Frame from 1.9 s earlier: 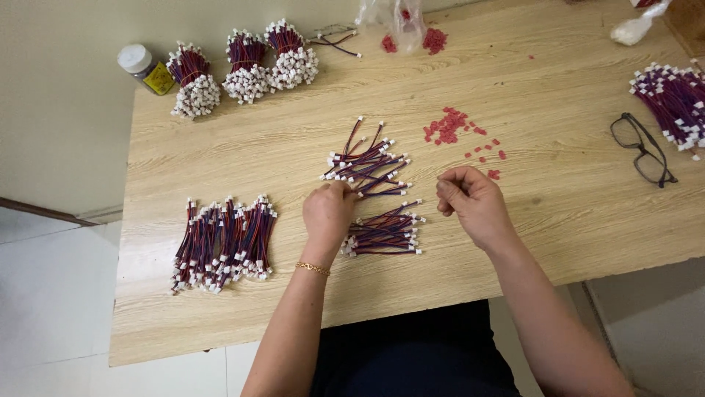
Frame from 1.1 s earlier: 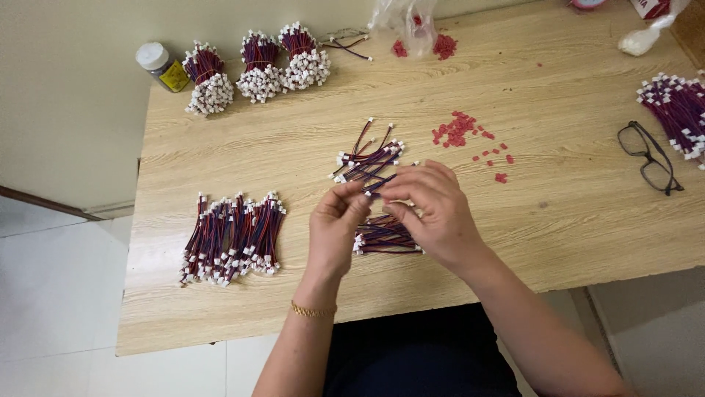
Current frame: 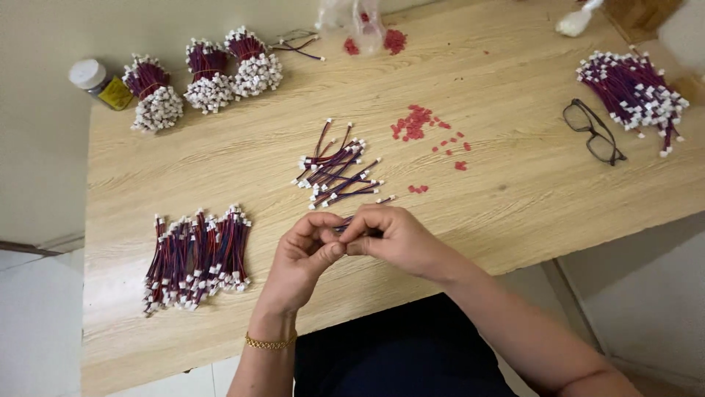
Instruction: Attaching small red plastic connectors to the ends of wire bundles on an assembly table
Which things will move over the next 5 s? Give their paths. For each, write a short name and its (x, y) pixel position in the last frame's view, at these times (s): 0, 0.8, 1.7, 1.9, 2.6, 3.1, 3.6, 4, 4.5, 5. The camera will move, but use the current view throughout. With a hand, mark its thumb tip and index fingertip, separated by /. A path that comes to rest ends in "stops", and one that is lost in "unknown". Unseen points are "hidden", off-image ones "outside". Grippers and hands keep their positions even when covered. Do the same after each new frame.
red and purple wire with white plugs: hidden hidden (352, 180) (351, 179) (346, 183) (330, 189) (328, 195) (325, 213) stops
small red plastic connector: hidden hidden hidden hidden hidden (368, 190) hidden hidden hidden (316, 216)
left hand: (344, 247)/(339, 221) (332, 230)/(331, 224) (326, 209)/(320, 195) (325, 209)/(322, 201) (313, 209)/(308, 207) (294, 191)/(298, 192) (314, 203)/(320, 210) (311, 210)/(309, 203) (313, 213)/(310, 202) (311, 213)/(305, 198)
right hand: (342, 250)/(342, 242) (411, 199)/(415, 186) (465, 162)/(453, 158) (450, 165)/(446, 158) (417, 164)/(421, 161) (369, 197)/(365, 180) (323, 218)/(320, 209) (322, 223)/(318, 216) stops

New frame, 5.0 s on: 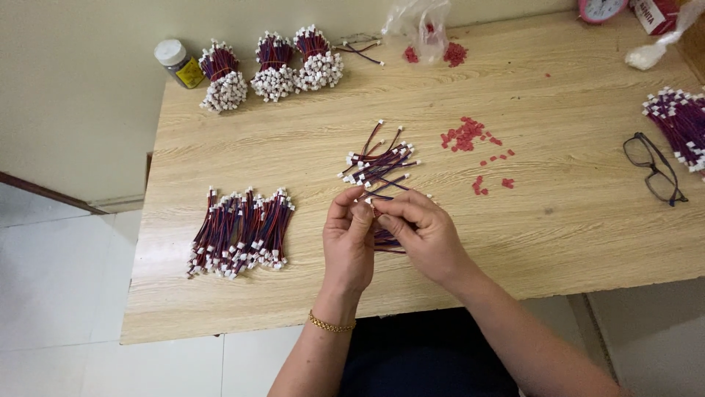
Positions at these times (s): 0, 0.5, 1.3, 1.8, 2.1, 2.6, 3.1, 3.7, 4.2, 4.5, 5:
red and purple wire with white plugs: (380, 207) (380, 211) (384, 211) (385, 213) (389, 218) stops
small red plastic connector: (373, 206) (377, 207) hidden hidden hidden (382, 218) (385, 217) (387, 217) (385, 220) (384, 220) hidden
left hand: (366, 204)/(361, 189) (366, 204)/(362, 190) (371, 211)/(367, 197) (374, 211)/(365, 196) (377, 213)/(366, 197) (371, 212)/(367, 198) (372, 211)/(368, 196) (375, 210)/(368, 194) (377, 212)/(370, 194) (375, 213)/(368, 195) (382, 221)/(376, 200)
right hand: (379, 214)/(373, 204) (382, 216)/(380, 204) (386, 222)/(378, 212) (389, 221)/(378, 214) (390, 223)/(384, 212) (384, 221)/(379, 215) (390, 222)/(384, 212) (392, 219)/(388, 211) (389, 224)/(382, 217) (390, 225)/(383, 219) (391, 230)/(389, 228)

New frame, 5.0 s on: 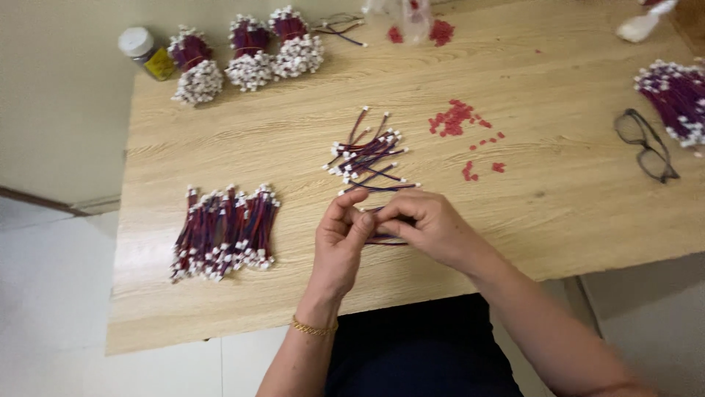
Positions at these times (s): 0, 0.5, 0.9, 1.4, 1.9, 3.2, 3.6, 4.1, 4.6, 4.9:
red and purple wire with white plugs: hidden (374, 179) (374, 179) (374, 179) (374, 189) (380, 220) (380, 225) (378, 229) (379, 227) (388, 215)
left hand: (369, 216)/(362, 194) (379, 228)/(376, 206) (376, 221)/(371, 201) (348, 201)/(343, 194) (340, 191)/(335, 183) (362, 221)/(355, 203) (364, 221)/(356, 204) (365, 227)/(358, 208) (371, 244)/(366, 218) (372, 250)/(367, 224)
right hand: (378, 226)/(375, 225) (378, 239)/(378, 234) (409, 218)/(406, 208) (467, 178)/(474, 176) (461, 173)/(469, 171) (370, 226)/(369, 215) (368, 227)/(369, 220) (369, 233)/(366, 229) (371, 247)/(372, 243) (369, 253)/(370, 246)

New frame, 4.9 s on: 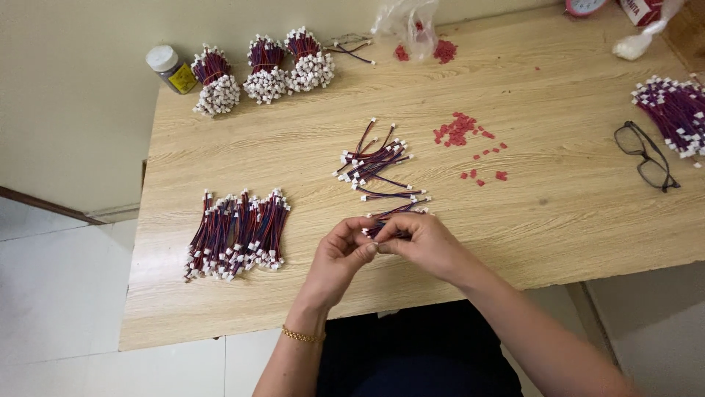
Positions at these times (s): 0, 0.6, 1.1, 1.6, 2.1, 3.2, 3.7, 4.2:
red and purple wire with white plugs: hidden hidden (376, 172) (371, 178) (376, 184) (385, 197) (393, 194) (406, 200)
left hand: (379, 247)/(374, 222) (358, 192)/(360, 187) (353, 195)/(353, 190) (346, 198)/(344, 188) (354, 207)/(353, 197) (362, 218)/(360, 209) (369, 216)/(369, 207) (376, 216)/(376, 206)
right hand: (376, 249)/(377, 243) (476, 191)/(476, 178) (460, 178)/(464, 174) (462, 169)/(456, 163) (481, 174)/(480, 172) (489, 167)/(490, 165) (463, 173)/(458, 169) (415, 210)/(408, 202)

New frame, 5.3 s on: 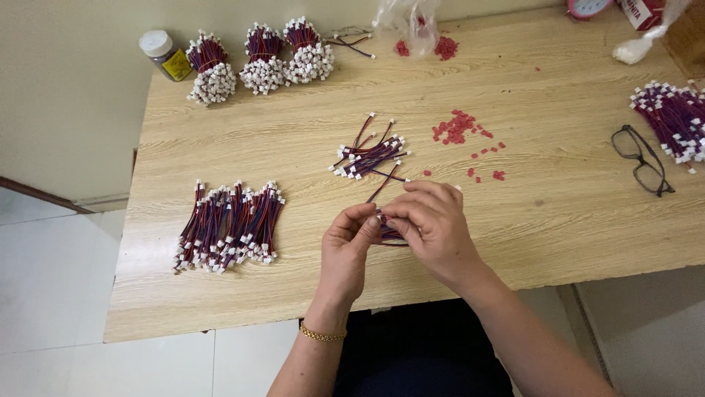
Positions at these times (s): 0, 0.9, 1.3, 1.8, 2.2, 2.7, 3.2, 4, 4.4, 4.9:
red and purple wire with white plugs: (399, 212) (392, 208) (396, 207) (402, 203) (410, 197) (401, 200) hidden hidden hidden hidden
red and purple wire with white plugs: (383, 183) (383, 183) (383, 183) (383, 183) (383, 183) (383, 183) (388, 186) (379, 196) (380, 201) (387, 204)
left hand: (377, 219)/(374, 207) (374, 223)/(367, 206) (373, 219)/(366, 202) (375, 227)/(368, 204) (390, 233)/(388, 211) (365, 210)/(364, 205) (370, 203)/(363, 203) (356, 186)/(360, 192) (370, 205)/(371, 196) (369, 208)/(371, 196)
right hand: (385, 218)/(385, 211) (378, 220)/(373, 216) (378, 218)/(375, 212) (381, 226)/(380, 221) (387, 232)/(389, 230) (485, 196)/(491, 185) (483, 176)/(487, 178) (398, 198)/(396, 191) (390, 207)/(389, 204) (387, 209)/(382, 199)

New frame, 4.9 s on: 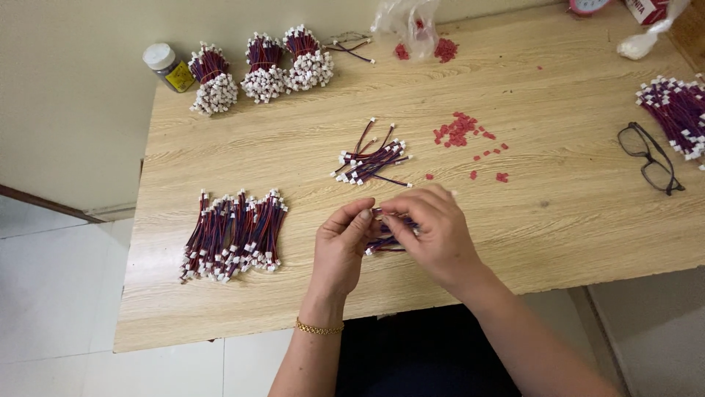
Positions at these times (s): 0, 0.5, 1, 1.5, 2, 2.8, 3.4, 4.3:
left hand: (368, 214)/(370, 202) (370, 220)/(365, 204) (367, 224)/(364, 207) (383, 233)/(380, 211) (365, 226)/(370, 218) (345, 185)/(340, 175) (340, 176)/(336, 164) (356, 203)/(354, 196)
right hand: (384, 216)/(379, 206) (378, 223)/(374, 216) (378, 226)/(370, 217) (375, 240)/(375, 233) (466, 166)/(470, 156) (478, 149)/(480, 149) (435, 165)/(436, 160) (385, 221)/(388, 206)

